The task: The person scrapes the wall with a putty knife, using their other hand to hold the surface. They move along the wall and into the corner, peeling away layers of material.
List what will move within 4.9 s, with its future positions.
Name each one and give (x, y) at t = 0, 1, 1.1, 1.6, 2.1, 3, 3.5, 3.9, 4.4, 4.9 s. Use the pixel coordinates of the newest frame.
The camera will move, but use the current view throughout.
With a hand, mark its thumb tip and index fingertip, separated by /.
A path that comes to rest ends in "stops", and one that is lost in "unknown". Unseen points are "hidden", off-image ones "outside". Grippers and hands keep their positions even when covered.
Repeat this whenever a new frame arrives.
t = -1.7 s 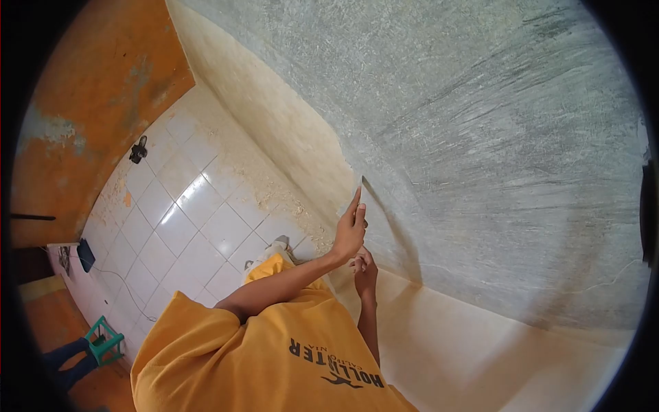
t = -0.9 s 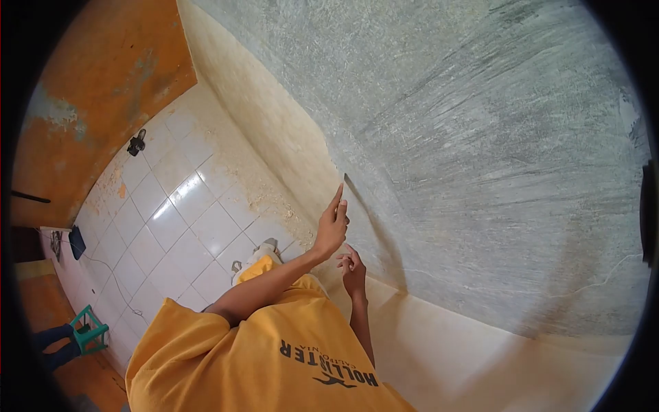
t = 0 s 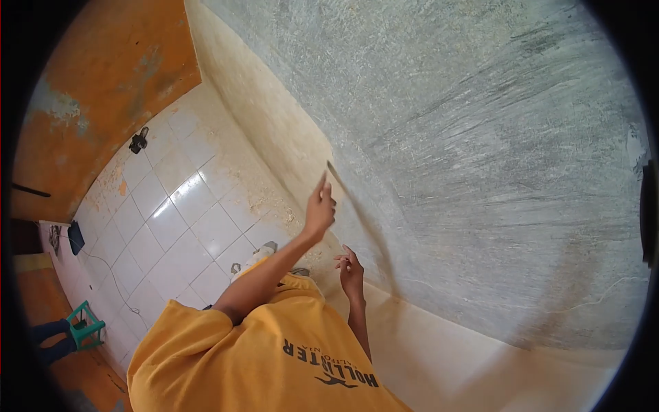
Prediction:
putty knife with green handle: (325, 183) (343, 201) (344, 200) (334, 193) (333, 191) (312, 273) (320, 264) (274, 236) (314, 195) (331, 184)
left hand: (333, 187)/(328, 178) (345, 207)/(344, 194) (343, 205)/(341, 193) (337, 199)/(337, 188) (335, 197)/(333, 186) (308, 269)/(300, 252) (252, 241)/(258, 230) (173, 179)/(185, 176) (220, 149)/(232, 145) (264, 88)/(279, 76)
right hand: (343, 258)/(344, 246) (334, 257)/(337, 245) (332, 260)/(334, 248) (335, 261)/(338, 248) (341, 271)/(343, 258) (311, 276)/(305, 277) (332, 260)/(326, 259) (282, 234)/(280, 231) (320, 195)/(319, 193) (335, 183)/(337, 180)

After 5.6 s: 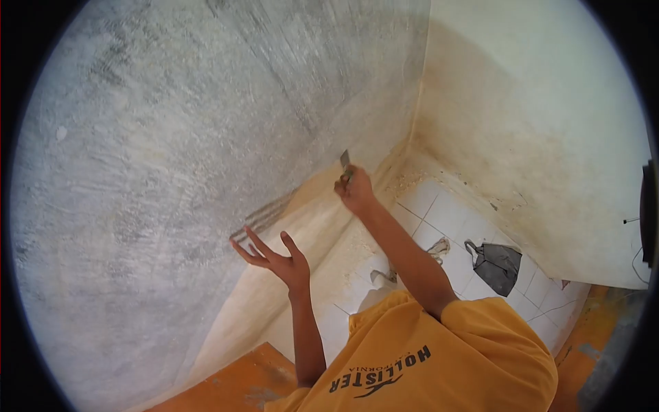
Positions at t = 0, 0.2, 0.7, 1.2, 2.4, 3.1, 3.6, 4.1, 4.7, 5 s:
putty knife with green handle: (347, 171) (351, 175) (346, 176) (350, 171) (355, 168) (352, 172) (347, 174) (356, 181) (346, 174) (331, 170)
left hand: (283, 233)/(246, 227) (286, 228)/(246, 224) (292, 198)/(243, 220) (290, 179)/(248, 216) unknown
right hand: (347, 164)/(348, 169) (352, 166)/(352, 171) (346, 168)/(347, 172) (351, 163)/(352, 169) (356, 161)/(355, 170) (353, 164)/(354, 174) (350, 166)/(351, 174) (352, 174)/(353, 181) (347, 167)/(347, 177) (333, 176)/(333, 184)

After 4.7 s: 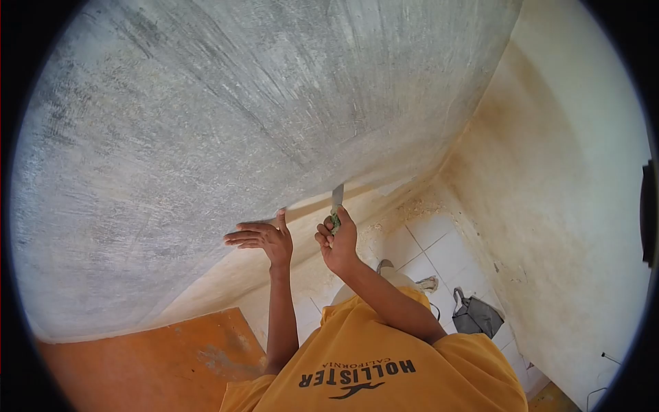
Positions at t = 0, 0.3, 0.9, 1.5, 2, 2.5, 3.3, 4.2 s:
putty knife with green handle: (336, 214) (318, 210) (349, 208) (343, 210) (336, 214) (340, 214) (353, 208) (347, 212)
left hand: (283, 211)/(234, 228) (283, 211)/(234, 226) (285, 211)/(238, 226) (288, 211)/(240, 225) (288, 209)/(240, 224) (288, 213)/(240, 226) (290, 212)/(243, 224) (290, 216)/(247, 222)
right hand: (340, 207)/(335, 219) (317, 217)/(314, 226) (351, 200)/(347, 213) (348, 201)/(343, 212) (340, 205)/(336, 219) (343, 203)/(339, 216) (356, 197)/(354, 210) (350, 202)/(348, 215)

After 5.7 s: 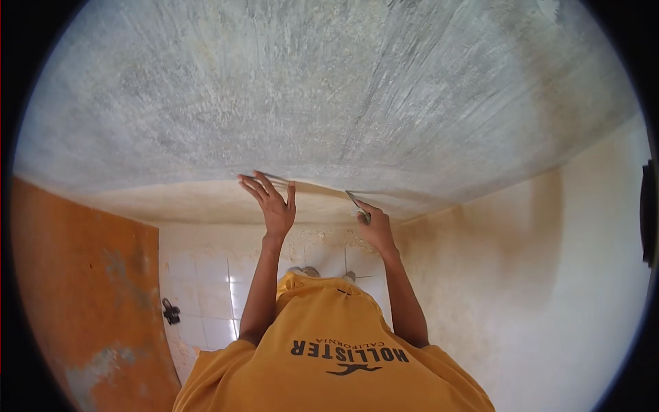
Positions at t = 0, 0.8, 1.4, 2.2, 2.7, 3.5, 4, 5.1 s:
putty knife with green handle: (359, 208) (360, 209) (356, 206) (343, 206) (340, 204) (328, 205) (319, 204) (307, 200)
left hand: (292, 183)/(252, 171) (293, 189)/(257, 170) (287, 192)/(255, 170) (282, 198)/(253, 175) (277, 201)/(252, 177) (271, 204)/(247, 179) (266, 212)/(240, 184) (260, 211)/(233, 184)
right hand: (361, 212)/(359, 197) (359, 215)/(356, 202) (354, 211)/(351, 194) (340, 212)/(336, 198) (340, 210)/(335, 196) (330, 212)/(328, 197) (321, 209)/(320, 193) (310, 208)/(311, 193)

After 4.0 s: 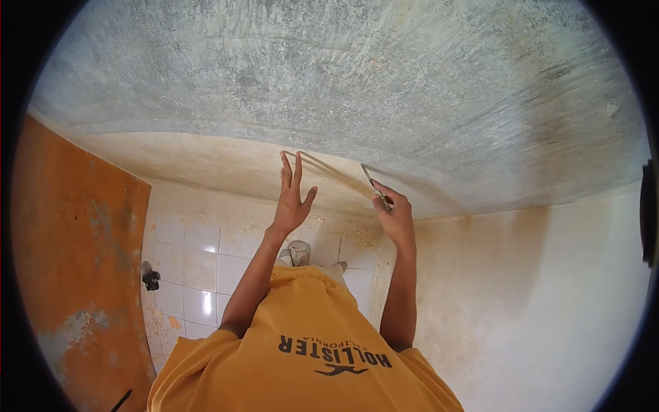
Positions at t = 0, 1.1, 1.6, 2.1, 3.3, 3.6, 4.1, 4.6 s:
putty knife with green handle: (377, 191) (369, 184) (396, 199) (391, 196) (391, 199) (397, 198) stops
left hand: (315, 187)/(298, 152) (309, 185)/(289, 150) (313, 191)/(295, 156) (320, 187)/(303, 151) (325, 191)/(307, 158) (325, 190)/(303, 156) (337, 196)/(321, 162) (355, 193)/(334, 160)
right hand: (379, 195)/(379, 181) (373, 193)/(374, 178) (395, 206)/(398, 194) (395, 202)/(395, 192) (389, 204)/(389, 192) (392, 203)/(393, 190) (394, 206)/(396, 194) (400, 208)/(401, 198)

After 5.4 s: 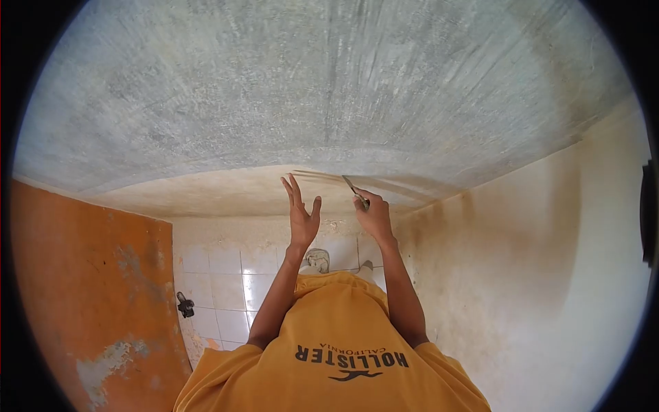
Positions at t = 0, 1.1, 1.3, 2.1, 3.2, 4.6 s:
putty knife with green handle: (356, 193) (448, 252) (474, 255) (519, 207) (568, 174) (577, 164)
left hand: (319, 199)/(289, 173) (413, 189)/(409, 158) (453, 170)/(456, 139) (451, 168)/(444, 128) (434, 165)/(435, 133) (517, 137)/(506, 101)
right hand: (355, 200)/(356, 189) (446, 249)/(450, 239) (473, 251)/(477, 239) (516, 213)/(519, 203) (568, 174)/(577, 165) (573, 168)/(582, 155)

